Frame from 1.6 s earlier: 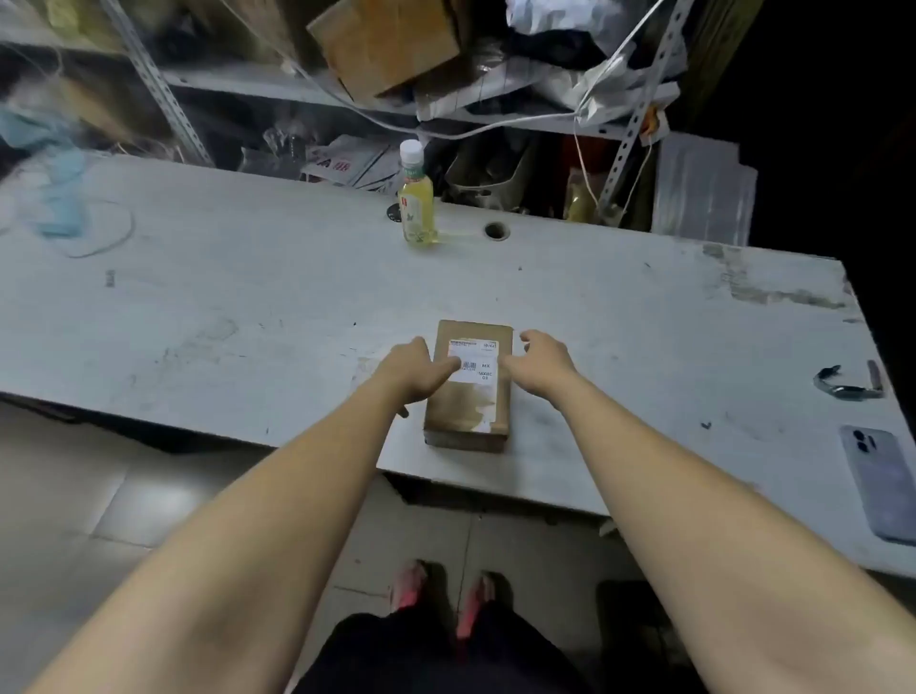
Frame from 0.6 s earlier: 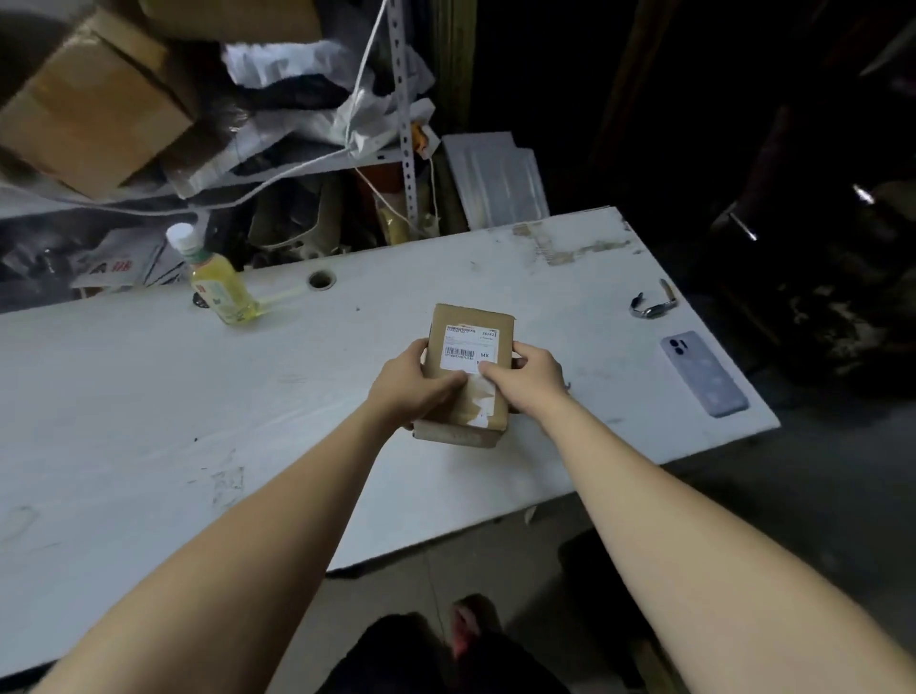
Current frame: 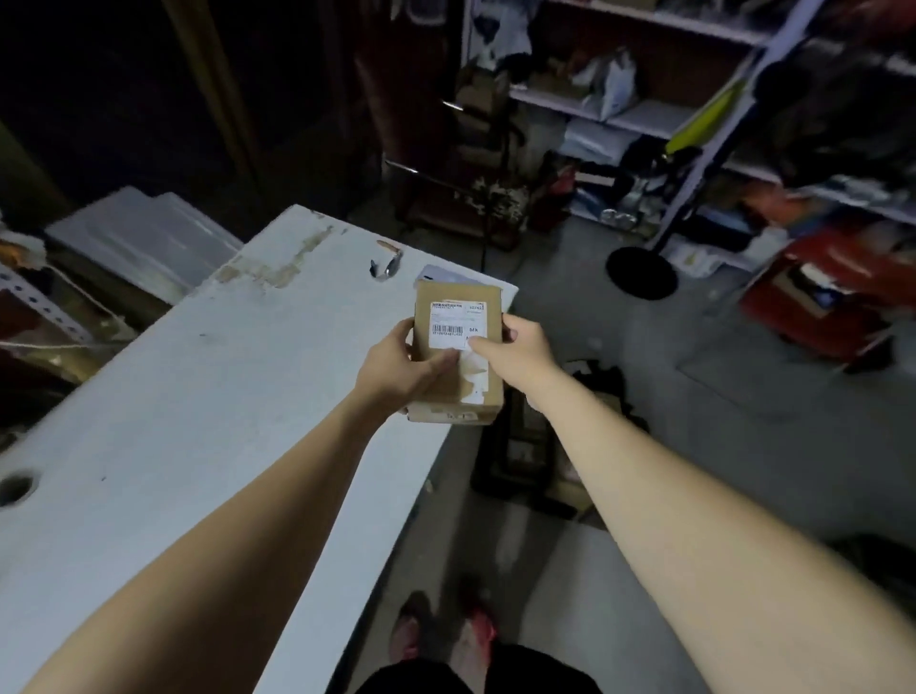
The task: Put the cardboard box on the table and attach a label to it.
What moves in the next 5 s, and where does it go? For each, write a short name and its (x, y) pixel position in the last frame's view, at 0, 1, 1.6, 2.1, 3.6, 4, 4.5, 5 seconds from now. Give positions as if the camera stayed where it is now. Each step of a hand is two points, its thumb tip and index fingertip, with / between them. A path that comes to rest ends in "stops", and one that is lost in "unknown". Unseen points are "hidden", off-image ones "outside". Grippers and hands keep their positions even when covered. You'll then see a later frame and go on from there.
small cardboard box: (457, 351) outside outside hidden hidden hidden hidden hidden
left hand: (455, 348)/(426, 318) outside outside unknown
right hand: (473, 343)/(474, 323) outside outside unknown

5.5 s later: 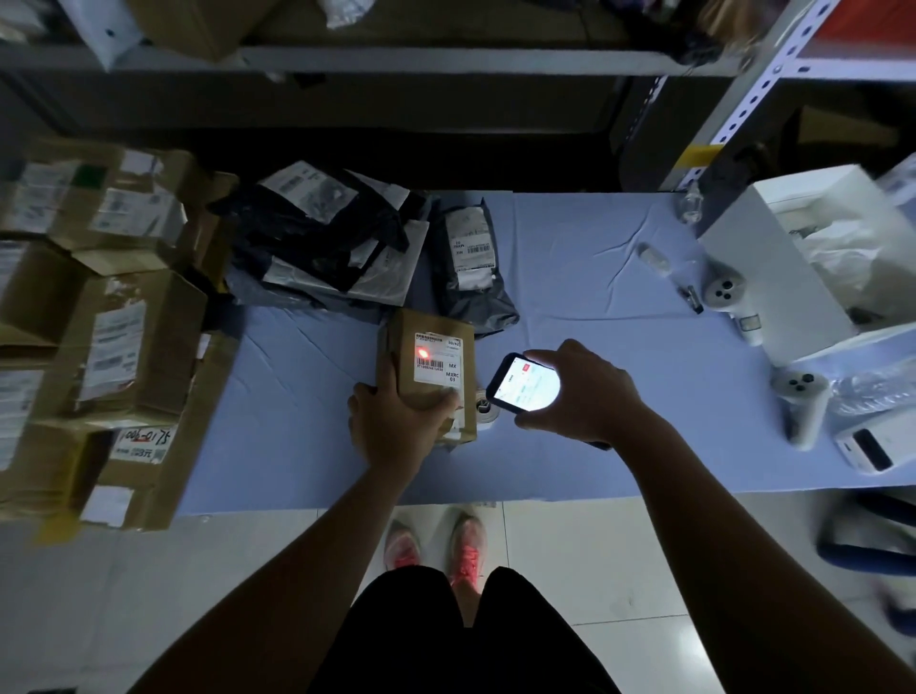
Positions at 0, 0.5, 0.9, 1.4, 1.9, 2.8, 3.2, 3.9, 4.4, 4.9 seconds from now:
small cardboard box: (431, 375) (436, 374) (437, 374) (416, 376) (408, 380) (400, 370) stops
black handheld phone scanner: (541, 393) (571, 393) (581, 388) (560, 396) (541, 393) (549, 372) stops
roll of white labels: (485, 411) (485, 411) (485, 411) (485, 411) (485, 411) (505, 355) (508, 362) (500, 380) (500, 383) (498, 409)
left hand: (458, 391)/(390, 357) (463, 394)/(392, 356) (464, 394)/(395, 359) (436, 393)/(398, 366) (430, 393)/(383, 371) (492, 364)/(481, 340) (466, 352)/(468, 346) (482, 371)/(486, 355) (478, 328)/(490, 319) (500, 489)/(516, 474)
right hand: (515, 419)/(524, 359) (545, 421)/(550, 350) (556, 413)/(568, 345) (533, 395)/(566, 365) (509, 419)/(530, 349) (494, 357)/(506, 325) (487, 385)/(496, 347) (501, 387)/(506, 367) (506, 351)/(502, 353) (519, 346)/(524, 364)

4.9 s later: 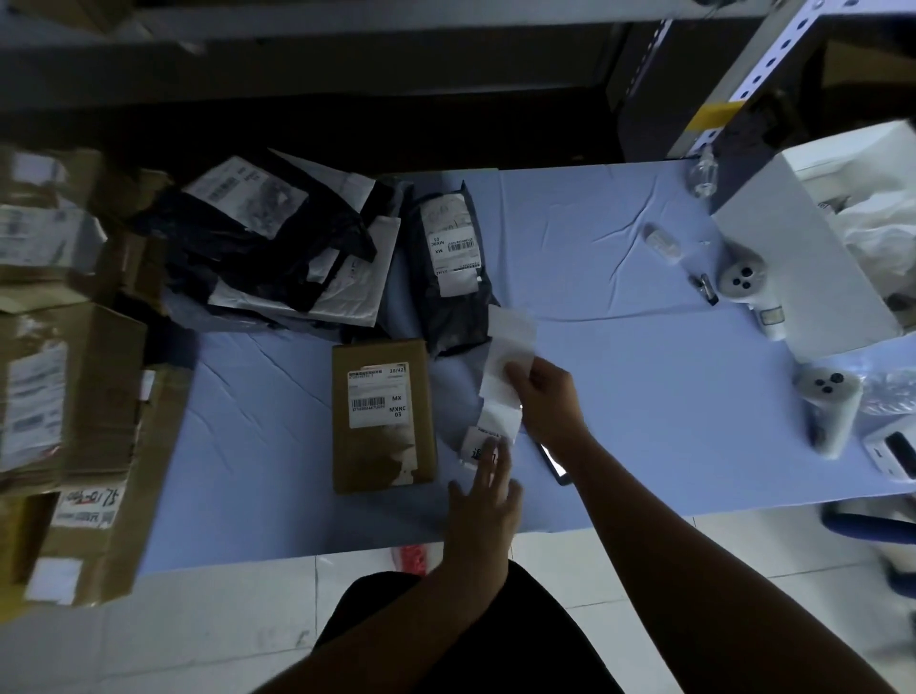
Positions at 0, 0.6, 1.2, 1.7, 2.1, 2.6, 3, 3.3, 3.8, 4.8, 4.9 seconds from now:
roll of white labels: (491, 432) (487, 413) (490, 414) (499, 416) (504, 421) (504, 426) (494, 417) (492, 437) stops
white label sticker with black characters: hidden hidden hidden hidden hidden hidden (454, 349) (462, 376) (415, 407) (368, 444) (369, 444)
left hand: (496, 528)/(513, 510) (490, 445)/(474, 423) (487, 407)/(480, 370) (492, 398)/(493, 380) (502, 407)/(498, 403) (501, 400)/(498, 403) (438, 339)/(444, 352) (447, 375)/(441, 368) (405, 414)/(404, 404) (342, 437)/(344, 448) (343, 438)/(342, 448)
right hand: (511, 367)/(517, 390) (525, 378)/(506, 360) (522, 391)/(517, 373) (502, 402)/(520, 381) (507, 401)/(522, 386) (508, 409)/(521, 392) (537, 411)/(543, 392) (470, 352)/(477, 340) (419, 398)/(427, 376) (382, 436)/(399, 407) (384, 439)/(396, 412)

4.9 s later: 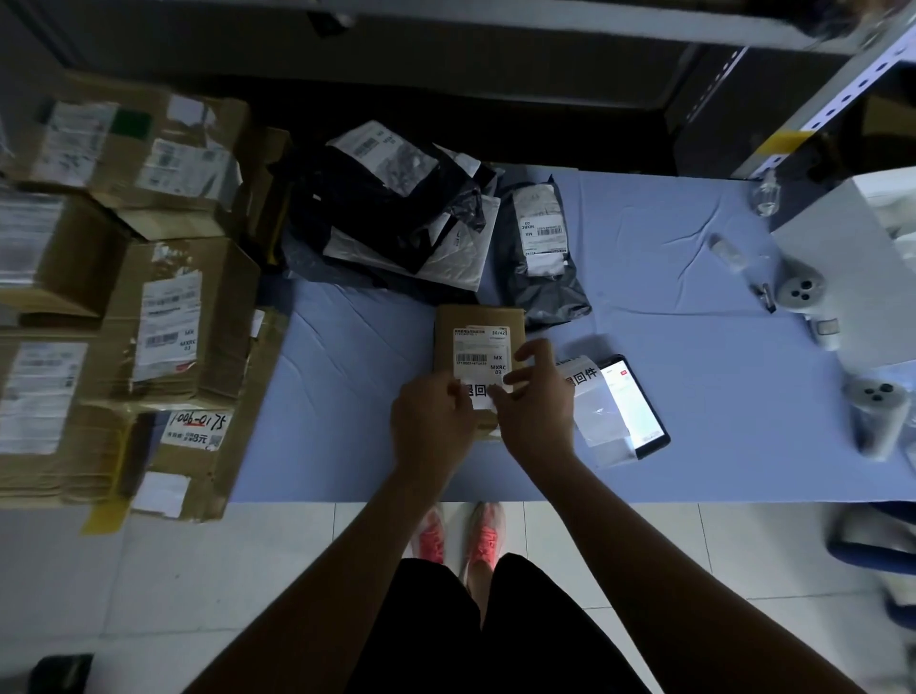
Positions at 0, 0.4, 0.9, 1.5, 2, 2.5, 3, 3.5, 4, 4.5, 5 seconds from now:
small cardboard box: (479, 368) (479, 368) (479, 372) (430, 407) outside outside outside outside (125, 422) (159, 437) (152, 441)
white label sticker with black characters: (482, 392) (478, 395) (484, 396) (432, 432) outside outside outside outside (114, 435) (148, 450) (143, 453)
left hand: (459, 384)/(455, 394) (462, 394)/(447, 395) (469, 406)/(428, 366) (408, 439)/(392, 397) outside outside outside outside (100, 446)/(104, 424) (132, 459)/(140, 442) outside
right hand: (494, 391)/(514, 363) (494, 400)/(494, 398) (521, 394)/(522, 372) (474, 422)/(467, 396) outside outside outside outside (125, 437)/(141, 427) (161, 452)/(178, 443) (44, 398)/(69, 379)

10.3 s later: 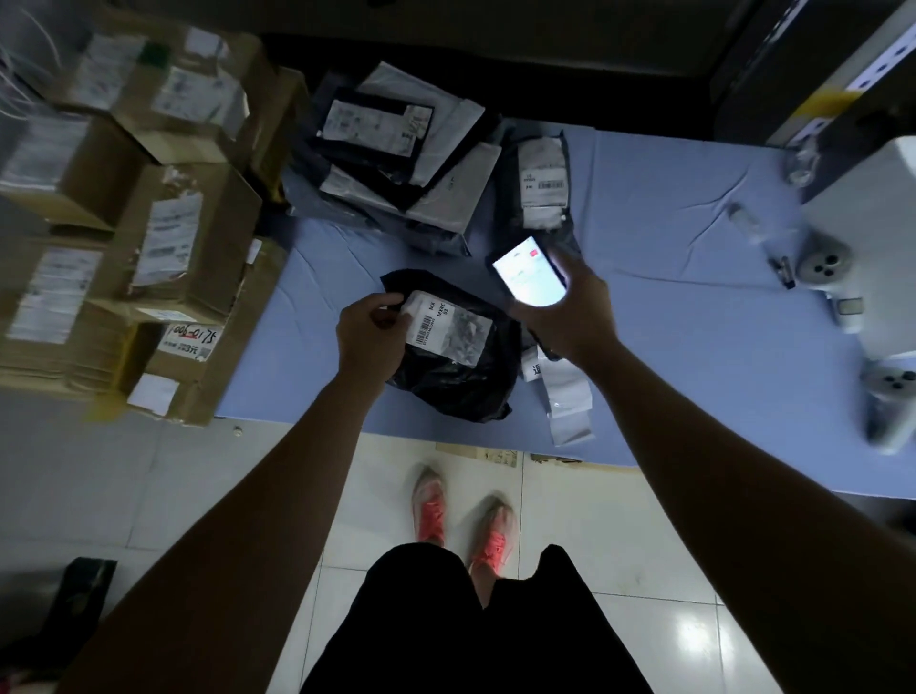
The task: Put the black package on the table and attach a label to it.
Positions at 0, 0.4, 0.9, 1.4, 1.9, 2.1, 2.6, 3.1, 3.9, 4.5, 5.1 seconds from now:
black handheld phone scanner: (537, 288) (522, 308) (527, 328) (541, 335) (615, 340) (635, 351) (630, 360) (641, 359) stops
roll of white labels: (555, 381) (555, 381) (555, 381) (555, 381) (555, 381) (555, 381) (555, 381) (554, 360) (560, 368) stops
black plastic package: (452, 345) (441, 325) (438, 323) (444, 323) (447, 320) (451, 322) (453, 321) (451, 327) (435, 320) stops
left hand: (405, 316)/(401, 301) (402, 294)/(395, 278) (402, 289)/(397, 271) (400, 285)/(401, 270) (395, 296)/(399, 288) (412, 309)/(403, 298) (416, 315)/(401, 299) (432, 303)/(424, 294) (562, 339)/(553, 345) (560, 345)/(552, 354) (559, 334)/(539, 356)
right hand: (506, 302)/(536, 260) (496, 329)/(515, 271) (507, 359)/(519, 294) (519, 368)/(530, 289) (582, 338)/(618, 311) (607, 345)/(645, 331) (603, 351)/(646, 341) (553, 364)/(574, 336) (569, 336)/(563, 346) (565, 354)/(559, 357) (566, 354)/(559, 356)

